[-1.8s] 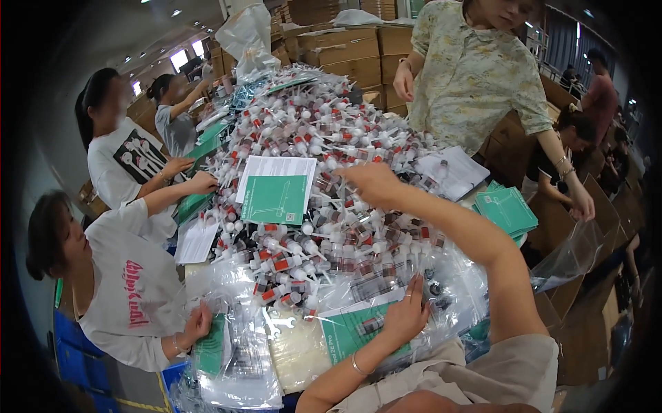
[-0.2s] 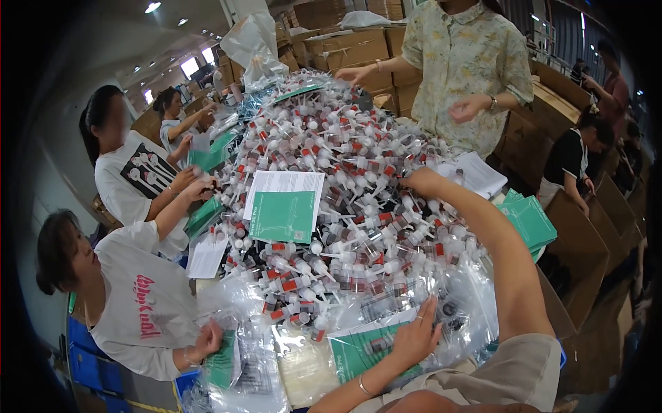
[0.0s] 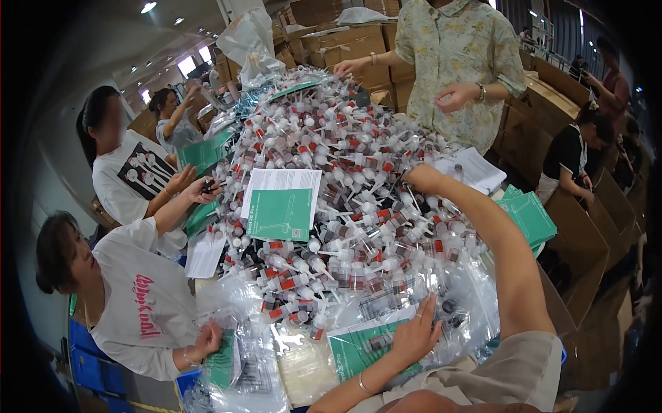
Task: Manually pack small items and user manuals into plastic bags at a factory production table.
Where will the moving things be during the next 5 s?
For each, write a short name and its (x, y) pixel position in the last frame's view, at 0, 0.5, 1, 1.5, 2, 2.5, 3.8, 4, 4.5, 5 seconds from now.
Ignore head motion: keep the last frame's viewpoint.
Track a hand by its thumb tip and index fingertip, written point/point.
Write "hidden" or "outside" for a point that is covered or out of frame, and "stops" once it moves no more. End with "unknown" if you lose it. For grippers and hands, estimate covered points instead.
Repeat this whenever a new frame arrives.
clear plastic bag with green manual: (385, 337) (386, 334) (390, 337) (382, 344) (381, 354) (375, 352) (382, 339) (384, 335) (392, 326) (392, 321)
black knob with metal pin: hidden hidden (430, 175) (442, 302) (373, 346) (361, 361) stops
left hand: (440, 324)/(431, 296) (439, 323)/(431, 295) (431, 319)/(429, 291) (418, 315)/(422, 279) (440, 328)/(435, 288) (432, 323)/(423, 285) (444, 314)/(444, 293) (446, 309)/(446, 290) (455, 307)/(457, 293) (451, 304)/(449, 288)
right hand: (413, 187)/(408, 183) (412, 185)/(410, 180) (423, 181)/(422, 180) (445, 309)/(443, 301) (402, 326)/(380, 309) (397, 326)/(373, 315) (321, 324)/(319, 319) (315, 315)/(313, 310) (319, 316)/(314, 309) (280, 312)/(275, 308)

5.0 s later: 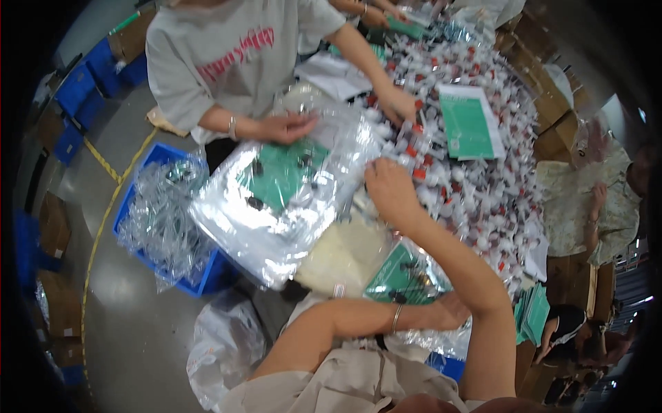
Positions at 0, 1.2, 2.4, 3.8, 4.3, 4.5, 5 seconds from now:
clear plastic bag with green manual: (416, 281) (436, 294) (543, 408) hidden hidden hidden hidden
clear plastic bag with printed warning: hidden hidden hidden (444, 304) (444, 296) (450, 297) (444, 284)
left hand: (467, 312)/(475, 300) (473, 300)/(495, 273) (565, 383)/(587, 349) (459, 323)/(459, 314) (452, 321)/(453, 315) (467, 326)/(471, 307) (441, 312)/(447, 301)
right hand: (373, 186)/(373, 179) (479, 310)/(474, 308) (556, 396)/(561, 393) (455, 369)/(457, 359) (468, 326)/(460, 330) (460, 324)/(454, 327) (444, 303)/(436, 309)

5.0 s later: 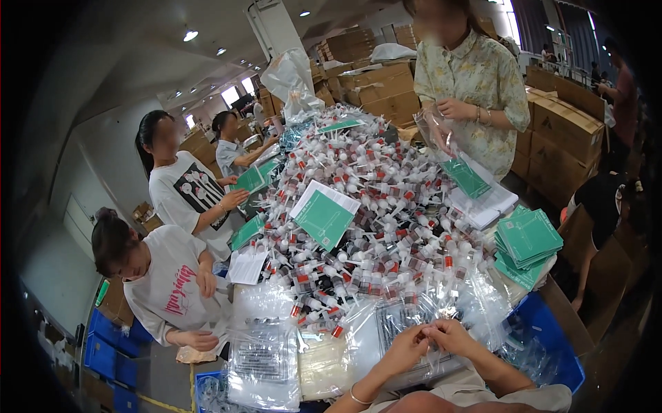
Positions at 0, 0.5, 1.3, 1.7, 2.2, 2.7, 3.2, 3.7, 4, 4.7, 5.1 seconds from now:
clear plastic bag with printed warning: (412, 322) (416, 327) (430, 332) (442, 326) (450, 324) (451, 322) (446, 323) (435, 329) (393, 324) stops
green user manual: (530, 233) (530, 233) (530, 233) (530, 233) (530, 233) (530, 234) (520, 238) (489, 267) (450, 336) stops
left hand: (429, 340)/(429, 328) (430, 338)/(427, 340) (411, 331)/(418, 320) (420, 341)/(439, 316) (421, 338)/(434, 315) (429, 339)/(446, 317) (427, 338)/(442, 322) (431, 324)/(442, 322) (431, 324)/(436, 327) stops
right hand: (426, 332)/(428, 340) (431, 332)/(432, 339) (442, 339)/(443, 349) (444, 345)/(451, 336) (500, 289)/(501, 280) (529, 260)/(525, 249) (532, 257)/(528, 250) (508, 297)/(499, 285) (480, 341)/(465, 333) (486, 220)/(485, 218) (486, 223)/(486, 220)

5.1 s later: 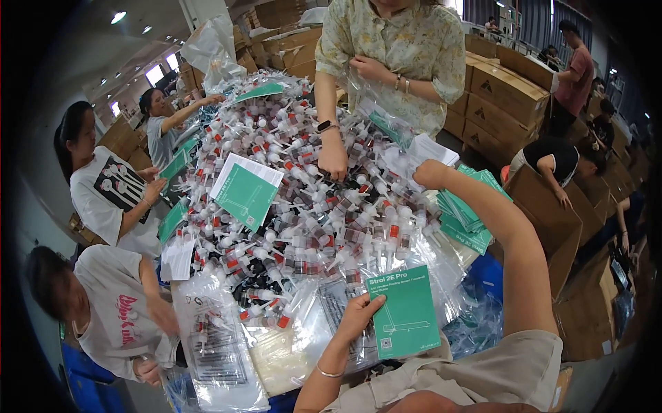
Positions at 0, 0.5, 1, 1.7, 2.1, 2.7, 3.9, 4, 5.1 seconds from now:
green user manual: (403, 312) (404, 311) (402, 311) (402, 311) (402, 312) (377, 306) (389, 297) (392, 297) (430, 298)
white instruction sheet: (430, 153) (431, 154) (425, 155) (417, 155) (422, 155) (418, 142) (445, 292) (447, 294) (463, 264)
left hand: (381, 299)/(387, 299) (381, 297)/(387, 297) (381, 296)/(387, 298) (382, 298)/(388, 299) (380, 299)/(386, 299) (359, 288)/(370, 286) (352, 285)/(364, 286) (350, 285)/(363, 286) (394, 277)/(396, 272)
right hand: (425, 182)/(425, 180) (424, 182)/(424, 181) (399, 164)/(404, 156) (426, 176)/(415, 168) (427, 181)/(420, 175) (446, 134)/(444, 136) (438, 314)/(433, 301) (440, 311)/(436, 293) (472, 301)/(447, 297)

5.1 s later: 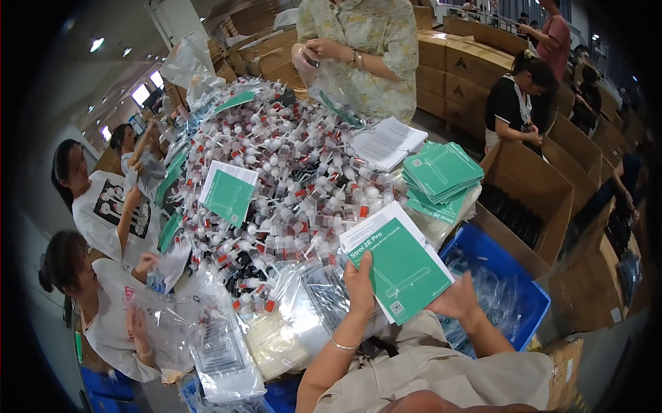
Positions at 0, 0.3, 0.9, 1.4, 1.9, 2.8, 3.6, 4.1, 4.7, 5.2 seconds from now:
clear plastic bag with printed warning: (329, 294) (346, 291) (351, 294) (353, 298) (342, 296) (349, 300) (329, 300) (346, 294) (345, 297) (350, 294)
green user manual: (400, 271) (439, 243) (447, 284) (388, 291) (346, 301) (348, 304) (325, 309) (337, 302) stops
white instruction sheet: (385, 222) (416, 202) (438, 252) (346, 302) (313, 311) (321, 318) (295, 314) (303, 311) (301, 310) (296, 309)
small bottle with red label: hidden hidden hidden hidden (275, 300) (265, 300) (356, 269) (326, 284) stops
left hand: (368, 254)/(371, 249) (389, 266)/(386, 266) (399, 296)/(398, 259) (419, 296)/(415, 254) (374, 292)/(359, 262) (382, 291)/(383, 282) (373, 285)/(371, 249) (366, 278)/(360, 248) (367, 284)/(366, 255) (365, 285)/(363, 255)
right hand: (447, 272)/(422, 270) (464, 258)/(460, 256) (466, 263)/(464, 270) (411, 274)/(411, 282) (377, 265)/(373, 261) (280, 305)/(271, 299) (358, 280)/(352, 276) (326, 192)/(330, 193) (317, 171)/(324, 165) (321, 131)/(327, 134)

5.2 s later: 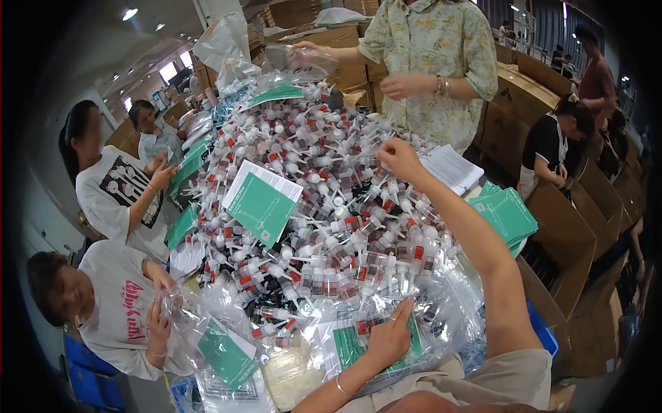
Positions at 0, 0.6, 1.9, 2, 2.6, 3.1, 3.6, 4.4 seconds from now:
green user manual: (368, 344) (366, 344) (371, 346) (370, 346) (374, 344) (374, 343) (371, 344) (380, 327)
white instruction sheet: (327, 349) (327, 348) (331, 349) (330, 349) (334, 348) (336, 346) (345, 361) (350, 334)
small black part: hidden hidden hidden hidden (378, 162) (341, 222) hidden hidden
left hand: (403, 329)/(409, 300) (404, 330)/(410, 302) (406, 331)/(414, 301) (406, 331)/(413, 301) (412, 328)/(417, 301) (412, 325)/(416, 299) (414, 316)/(420, 301) (421, 313)/(424, 296)
right hand: (378, 154)/(383, 157) (356, 195)/(357, 194) (357, 193)/(358, 190) (356, 192)/(357, 189) (372, 153)/(375, 158) (327, 228)/(326, 222) (302, 356)/(302, 351) (278, 347)/(289, 342)

